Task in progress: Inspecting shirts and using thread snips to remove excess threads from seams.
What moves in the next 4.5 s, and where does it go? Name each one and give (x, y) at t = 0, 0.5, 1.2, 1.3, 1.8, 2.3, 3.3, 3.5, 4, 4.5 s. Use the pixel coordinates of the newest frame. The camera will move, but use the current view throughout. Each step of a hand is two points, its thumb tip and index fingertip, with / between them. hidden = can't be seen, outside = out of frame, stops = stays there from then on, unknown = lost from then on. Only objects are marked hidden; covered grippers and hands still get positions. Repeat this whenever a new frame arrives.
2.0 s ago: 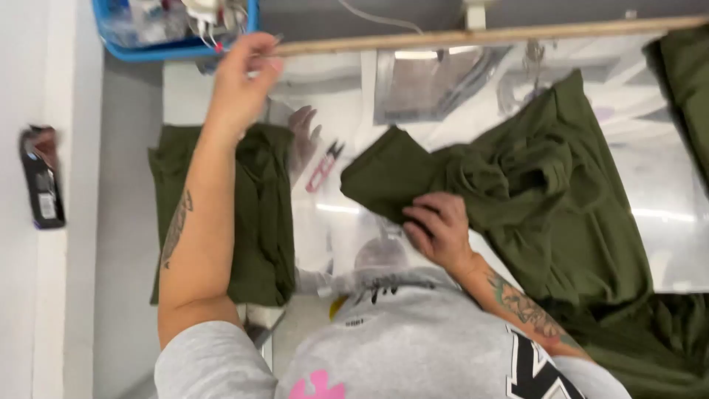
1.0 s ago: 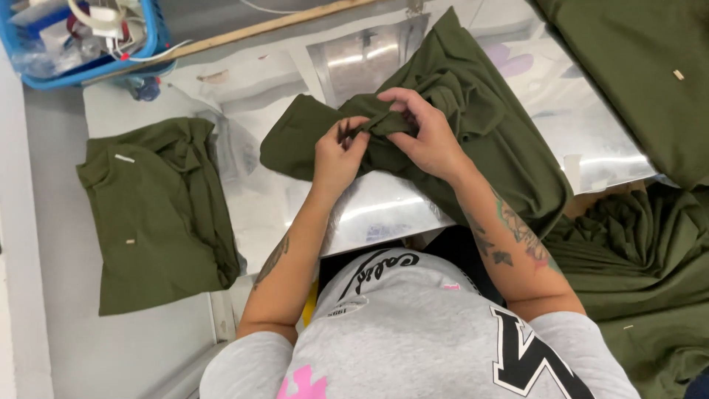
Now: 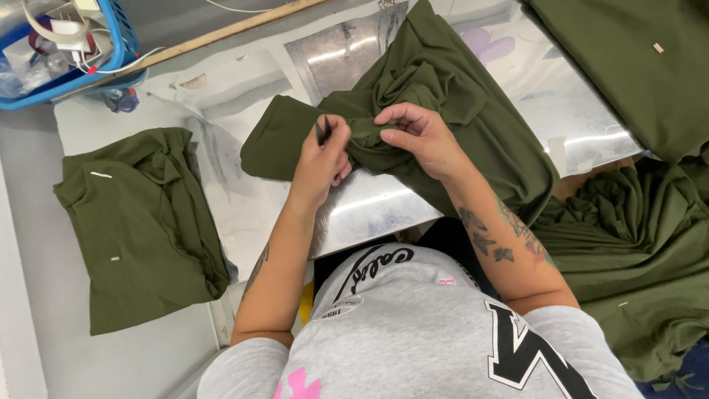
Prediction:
olive green T-shirt: (421, 102) (407, 114) (414, 117) (412, 121) (420, 122) (421, 113) (431, 107) stops
pink thread snips with black blades: (327, 139) (294, 170) (320, 166) (317, 153) (316, 98) (379, 137) (392, 153) (389, 150) (392, 155) (397, 155)
left hand: (343, 124)/(348, 129) (319, 163)/(307, 156) (344, 169)/(328, 140) (356, 148)/(328, 105) (339, 90)/(343, 91) (402, 129)/(409, 97) (409, 136)/(414, 132) (407, 136)/(408, 131) (402, 136)/(407, 141) (397, 135)/(406, 136)
right hand: (379, 135)/(376, 117) (403, 95)/(413, 81) (427, 106)/(425, 69) (409, 124)/(394, 74) (414, 126)/(411, 127) (426, 117)/(409, 116) (424, 134)/(411, 131) (423, 132)/(415, 130) (419, 135)/(418, 142) (419, 136)/(422, 144)

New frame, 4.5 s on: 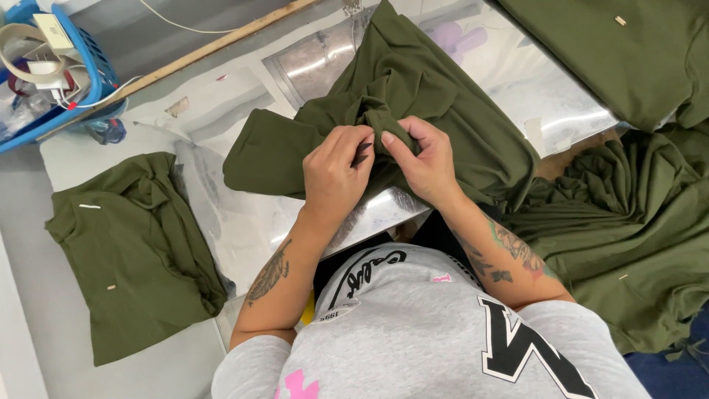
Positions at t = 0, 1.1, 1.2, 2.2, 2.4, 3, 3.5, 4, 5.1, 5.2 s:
olive green T-shirt: (393, 105) (395, 106) (394, 105) (393, 107) (394, 106) (395, 119) (389, 121) (378, 122) (385, 118) (385, 118)
pink thread snips with black blades: (359, 156) (369, 145) (369, 143) (368, 178) (381, 177) (319, 165) (284, 162) (274, 167) (266, 171) (266, 168)
left hand: (362, 137)/(370, 137) (375, 148)/(371, 131) (376, 147)/(372, 133) (388, 155)/(387, 141) (398, 154)/(400, 154) (332, 158)/(319, 150) (295, 135)/(300, 143) (270, 133)/(282, 155) (262, 140)/(276, 155) (268, 138)/(273, 130)
right hand: (383, 135)/(388, 143) (394, 128)/(390, 136) (394, 129)/(389, 137) (406, 120)/(387, 109) (405, 124)/(389, 116) (436, 107)/(423, 105) (445, 93)/(411, 97) (446, 83)/(420, 114) (410, 119)/(386, 119) (405, 120)/(385, 122)

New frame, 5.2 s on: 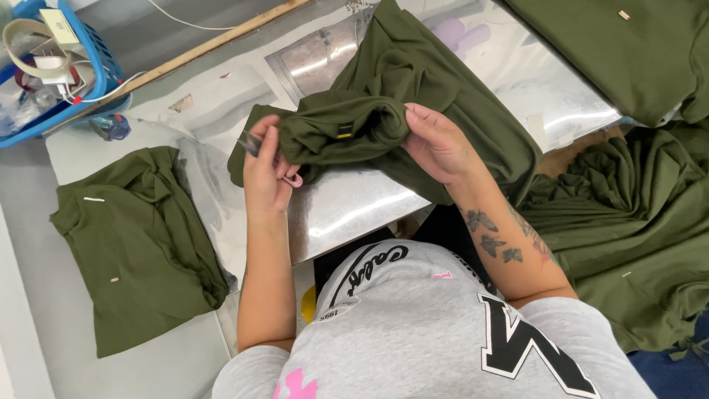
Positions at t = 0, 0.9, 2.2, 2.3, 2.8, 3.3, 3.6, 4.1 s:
olive green T-shirt: (388, 111) (397, 102) (388, 110) (386, 108) (381, 109) (377, 105) (378, 105) (373, 109)
pink thread snips with black blades: (269, 161) (328, 149) (314, 189) (320, 192) (316, 187) (300, 170) (296, 169) (291, 169)
left hand: (272, 130)/(276, 123) (348, 134)/(349, 126) (303, 165)/(308, 177) (308, 166)/(313, 177) (307, 165)/(313, 179) (302, 154)/(301, 155) (304, 169)/(300, 146) (295, 168)/(295, 139)
right hand: (408, 113)/(387, 115) (385, 125)/(378, 129) (436, 95)/(428, 101) (434, 95)/(428, 98) (433, 90)/(434, 78) (437, 89)/(439, 72) (439, 88)/(438, 72) (436, 109)/(421, 88)

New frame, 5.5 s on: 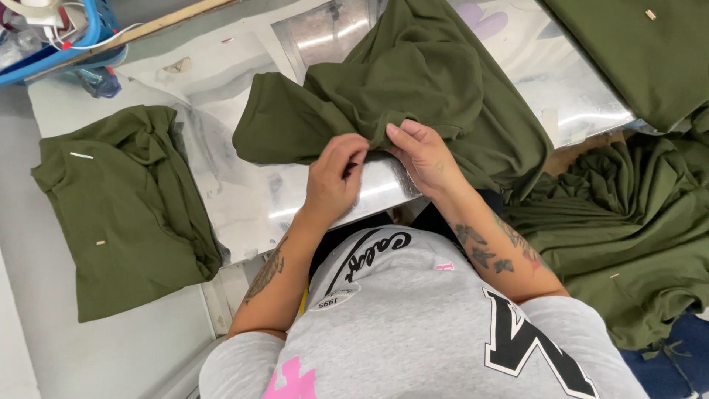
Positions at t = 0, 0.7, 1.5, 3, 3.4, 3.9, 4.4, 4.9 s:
olive green T-shirt: (404, 94) (410, 92) (410, 91) (369, 153) (371, 160) (379, 150) (375, 140) (370, 132)
pink thread snips with black blades: (350, 168) (344, 176) hidden hidden (406, 78) (388, 73) (383, 27) (343, 170)
left hand: (364, 150)/(369, 146) (372, 174)/(352, 148) (345, 156)/(350, 132) (224, 30)/(214, 4) (401, 79)/(411, 47) (372, 77)/(397, 41) (378, 36)/(397, 23) (359, 167)/(355, 173)

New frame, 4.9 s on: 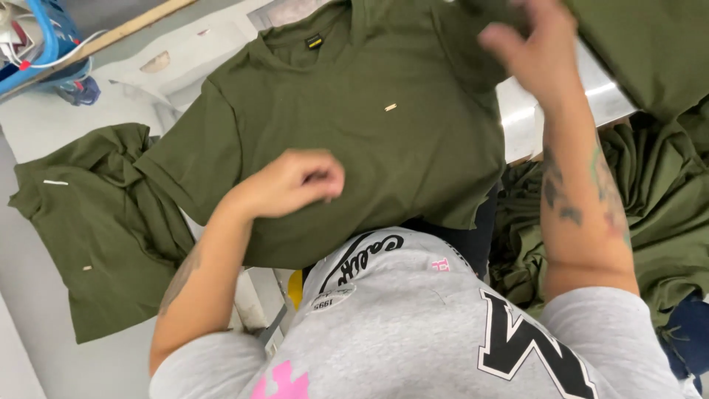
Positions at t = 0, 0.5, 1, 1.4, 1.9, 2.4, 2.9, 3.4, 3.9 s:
olive green T-shirt: (354, 127) (345, 150) (331, 157) (352, 132) (341, 141) (363, 130) (363, 129) (359, 134) (374, 126)
pink thread snips with black blades: (321, 180) (328, 129) (289, 163) hidden hidden hidden (298, 73) (281, 123) (262, 178)
left hand: (338, 176)/(335, 182) (335, 138)/(334, 113) (291, 152)/(294, 142) (179, 169)/(132, 153) (123, 149)/(112, 154) (203, 131)/(196, 99) (297, 71)/(296, 46) (339, 183)/(315, 178) (288, 166)/(287, 165)
right hand: (489, 45)/(499, 14) (412, 82)/(396, 67) (364, 135)/(364, 87) outside (284, 129)/(278, 77) (358, 59)/(350, 41) (390, 145)/(390, 134) (381, 134)/(378, 117) (360, 119)/(349, 108)

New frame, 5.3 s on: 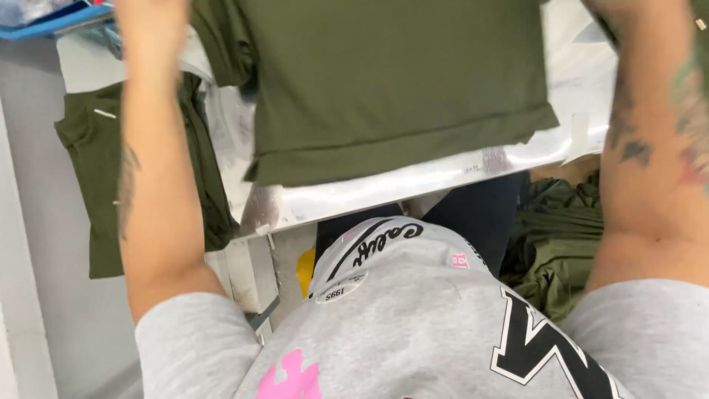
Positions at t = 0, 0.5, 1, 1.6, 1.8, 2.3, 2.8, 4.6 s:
olive green T-shirt: (399, 72) (403, 60) (396, 80) (397, 73) (395, 58) (392, 63) (390, 44) outside
pink thread snips with black blades: hidden (271, 146) (324, 137) (294, 80) (281, 87) (248, 105) (213, 124) hidden
left hand: (191, 3)/outside (276, 145)/(276, 131) (328, 141)/(329, 129) (302, 85)/(304, 72) (306, 56)/(306, 58) (256, 174)/(271, 151) (226, 92)/(236, 96) outside
right hand: outside/(573, 15) (561, 96)/(546, 78) (425, 156)/(431, 147) (473, 163)/(477, 140) (497, 157)/(503, 128) (533, 108)/(526, 100) (539, 58)/(553, 35) outside

